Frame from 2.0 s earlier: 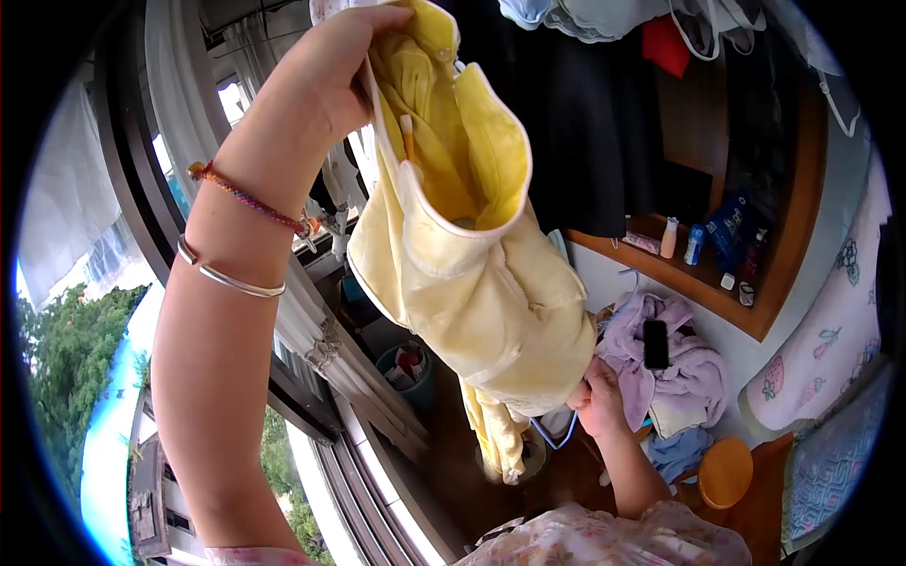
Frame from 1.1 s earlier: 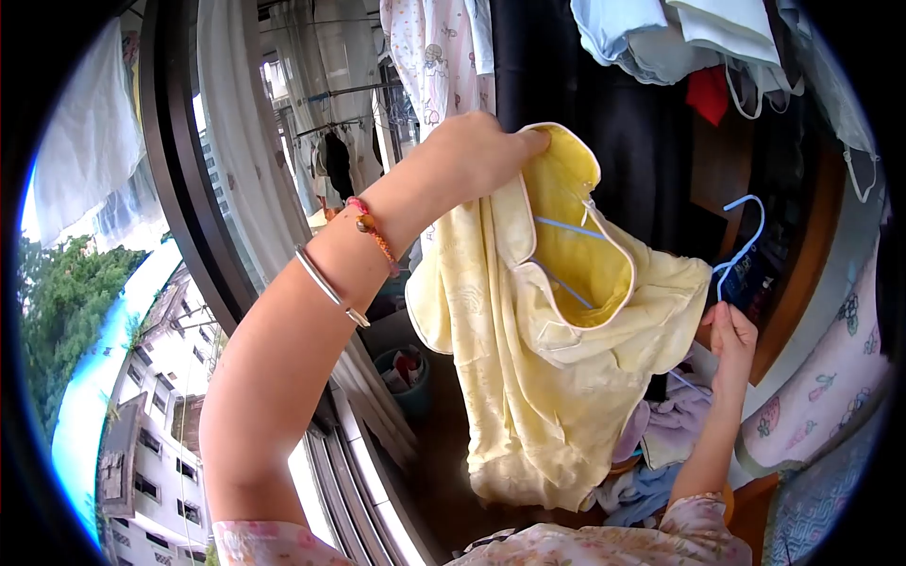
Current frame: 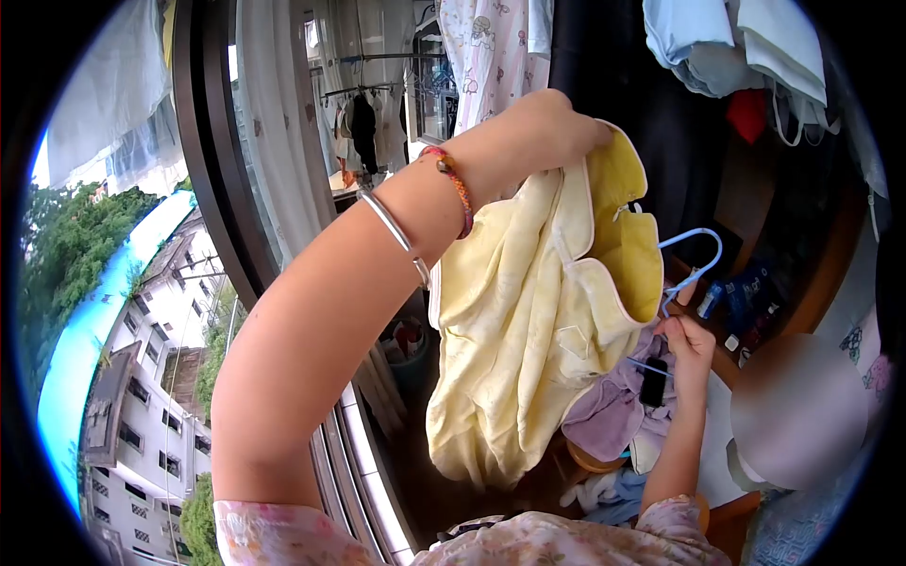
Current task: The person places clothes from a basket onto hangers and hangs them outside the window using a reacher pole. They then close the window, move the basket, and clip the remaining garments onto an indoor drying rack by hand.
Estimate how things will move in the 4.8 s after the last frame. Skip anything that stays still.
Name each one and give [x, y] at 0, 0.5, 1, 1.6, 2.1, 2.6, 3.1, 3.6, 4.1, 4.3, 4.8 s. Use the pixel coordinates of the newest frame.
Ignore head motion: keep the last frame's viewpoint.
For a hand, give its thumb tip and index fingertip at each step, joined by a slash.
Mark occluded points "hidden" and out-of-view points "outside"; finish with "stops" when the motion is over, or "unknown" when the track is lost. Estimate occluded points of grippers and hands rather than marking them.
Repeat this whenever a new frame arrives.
yellow short-sleeved dress: [531, 318] [520, 308] [532, 286] [569, 308] [534, 324] [548, 323] [543, 342] [560, 320] [549, 328] [526, 330] [524, 333]
blue clothes hanger: [662, 304] [653, 289] [699, 190] [636, 200] [591, 203] [585, 210] [606, 195] [600, 194] [594, 194] [571, 216] [636, 210]
left hand: [611, 137]/[575, 150] [500, 155]/[508, 149] [457, 156]/[465, 166] [571, 211]/[564, 220] [520, 234]/[508, 230] [518, 266]/[526, 254] [522, 267]/[525, 259] [535, 264]/[542, 254] [518, 264]/[519, 235] [524, 217]/[497, 140] [553, 145]/[556, 129]
right hand: [665, 318]/[658, 332] [664, 297]/[654, 321] [723, 207]/[708, 236] [663, 232]/[673, 242] [571, 241]/[553, 231] [526, 179]/[553, 176] [533, 175]/[547, 153] [577, 114]/[581, 129] [574, 138]/[596, 146] [569, 148]/[593, 156] [631, 102]/[605, 98]

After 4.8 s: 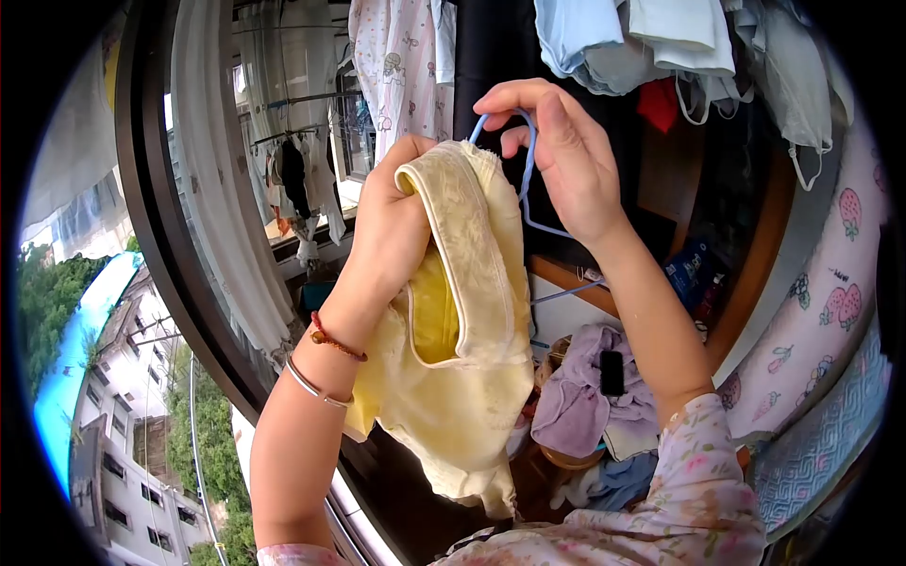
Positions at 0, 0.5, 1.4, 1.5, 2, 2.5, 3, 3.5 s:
yellow short-sleeved dress: [453, 347] [439, 357] [457, 356] [458, 358] [446, 384] [428, 405] [438, 394] [468, 355]
blue clothes hanger: [529, 219] [528, 251] [525, 297] [525, 300] [475, 300] [461, 320] [467, 267] [450, 262]
left hand: [453, 174]/[456, 158] [461, 161]/[456, 128] [460, 199]/[469, 183] [463, 205]/[469, 185] [485, 233]/[485, 217] [475, 260]/[481, 217] [465, 284]/[448, 283] [401, 204]/[389, 228]
right hand: [510, 125]/[491, 124] [483, 136]/[469, 149] [487, 175]/[480, 204] [488, 182]/[478, 210] [525, 226]/[480, 231] [472, 272]/[452, 251] [475, 237]/[454, 246] [538, 227]/[537, 238]

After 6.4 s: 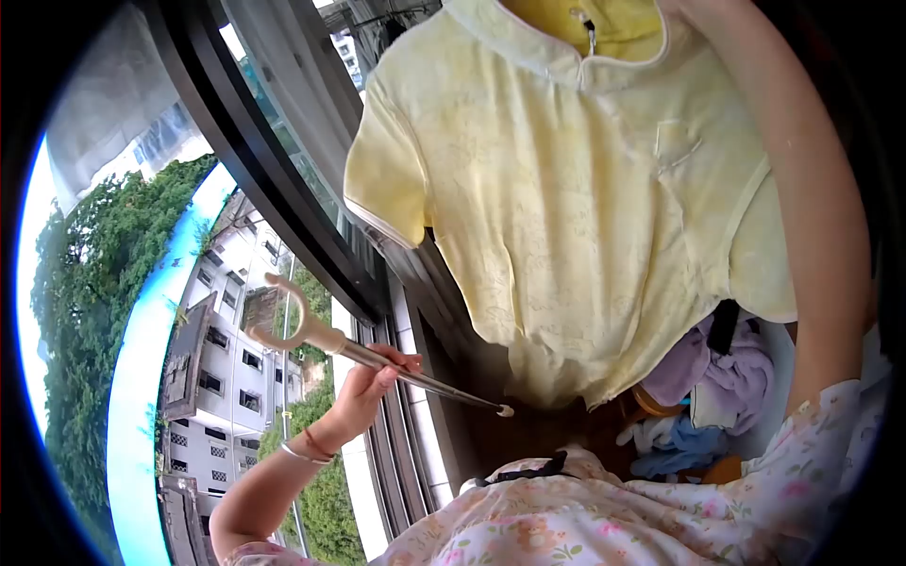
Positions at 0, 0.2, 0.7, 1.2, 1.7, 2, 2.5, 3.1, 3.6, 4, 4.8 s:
yellow short-sleeved dress: [566, 212] [542, 212] [533, 200] [546, 220] [437, 87] [342, 62] [204, 111] [76, 171] [62, 272] [45, 222] [76, 151]
metal reacher pole: [375, 361] [487, 261] [503, 194] [531, 148] outside outside [223, 74] [59, 209] [65, 219] [56, 211] [72, 210]
left hand: [407, 344]/[419, 343] [502, 275]/[502, 276] [522, 201]/[527, 205] [531, 129]/[533, 134] unknown
right hand: outside outside outside outside [575, 331]/[580, 290] [535, 370]/[546, 371] [369, 290]/[403, 298] [360, 492]/[355, 472] [301, 446]/[320, 439] [214, 389]/[231, 392] [173, 344]/[188, 343]

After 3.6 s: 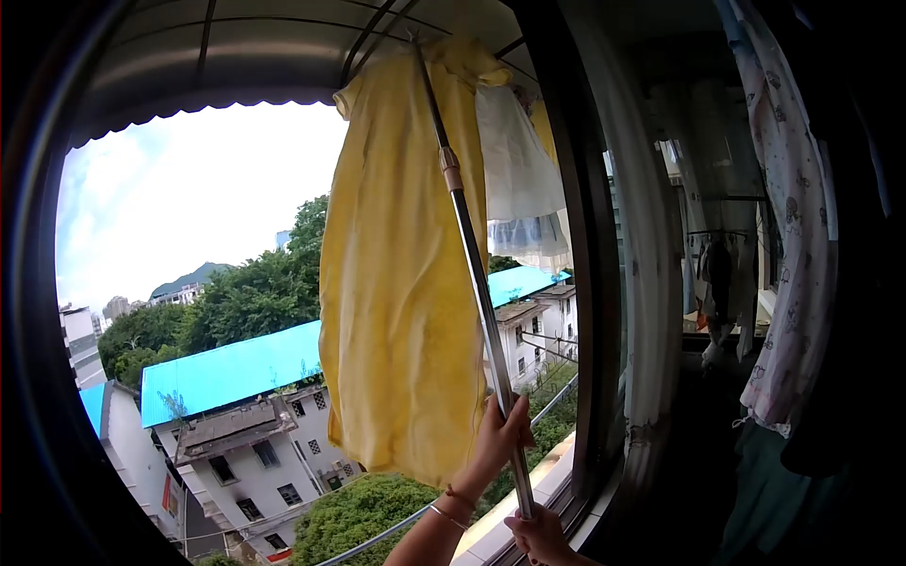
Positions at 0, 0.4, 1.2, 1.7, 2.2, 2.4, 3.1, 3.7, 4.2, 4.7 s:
yellow short-sleeved dress: [411, 269] [417, 221] [468, 199] [457, 326] stops
blue clothes hanger: [418, 42] [406, 54] [420, 81] hidden hidden hidden hidden hidden hidden hidden
metal reacher pole: [474, 269] [465, 253] [471, 260] [474, 348] [547, 508] [616, 498] [725, 390] [695, 316] hidden hidden
dark-framed sliding window panel: [595, 241] [595, 241] [595, 241] [595, 241] [595, 241] [595, 241] [595, 241] [595, 241] [595, 241] [599, 400]
left hand: [525, 401]/[518, 405] [505, 344]/[496, 345] [499, 308]/[493, 304] [478, 360]/[469, 346] [509, 407]/[491, 426] [607, 459]/[611, 463] [655, 472]/[647, 455] [595, 449]/[593, 441] [557, 495]/[551, 488] outside
right hand: [506, 520]/[517, 526] [491, 450]/[499, 460] [487, 404]/[496, 413] [533, 548]/[540, 554] outside outside [723, 332]/[725, 346] [682, 339]/[683, 347] [687, 371]/[692, 369] [609, 402]/[611, 398]

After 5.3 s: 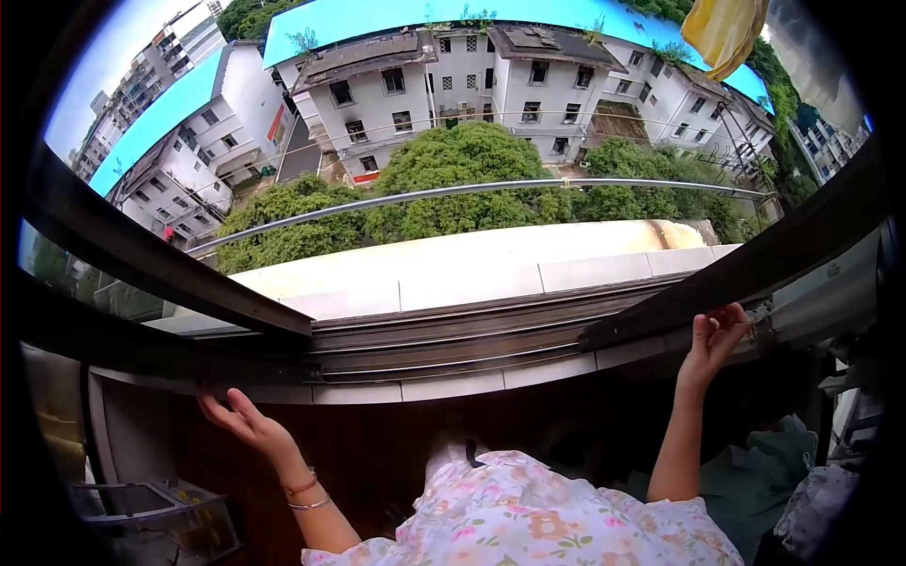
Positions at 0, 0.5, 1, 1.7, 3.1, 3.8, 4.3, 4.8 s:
dark-framed sliding window panel: [750, 276] [615, 226] [341, 1] [132, 154] [782, 323] hidden hidden hidden
dark-framed sliding window panel: [142, 333] [91, 334] [71, 261] [76, 264] hidden hidden hidden hidden
small black garment: [567, 449] [567, 449] [567, 449] [567, 449] [567, 449] [567, 449] [567, 449] [591, 445]
left hand: [230, 395]/[199, 383] [204, 395]/[183, 382] [243, 405]/[202, 393] [210, 395]/[196, 379] [543, 479]/[561, 478] [627, 447]/[622, 443] [567, 421]/[568, 410] [584, 410]/[586, 406]
right hand: [702, 312]/[727, 303] [534, 347]/[553, 335] [378, 371]/[372, 366] [247, 379]/[254, 378] [553, 472]/[559, 475] [586, 509]/[580, 516] [561, 478]/[554, 485] [580, 482]/[583, 485]

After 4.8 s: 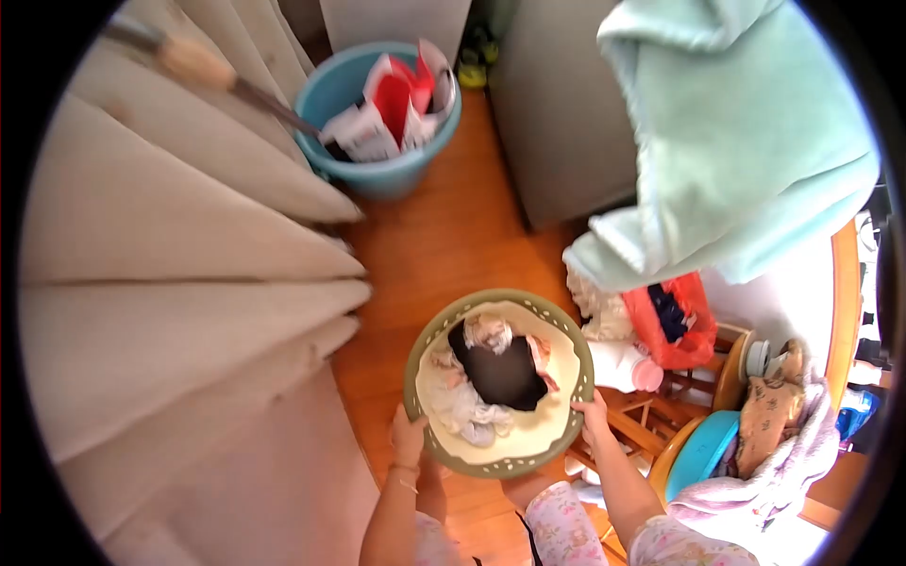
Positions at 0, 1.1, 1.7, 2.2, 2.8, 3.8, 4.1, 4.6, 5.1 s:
round green laundry basket: [498, 382] hidden hidden outside outside outside stops
small black garment: [500, 368] hidden hidden outside outside outside outside hidden hidden

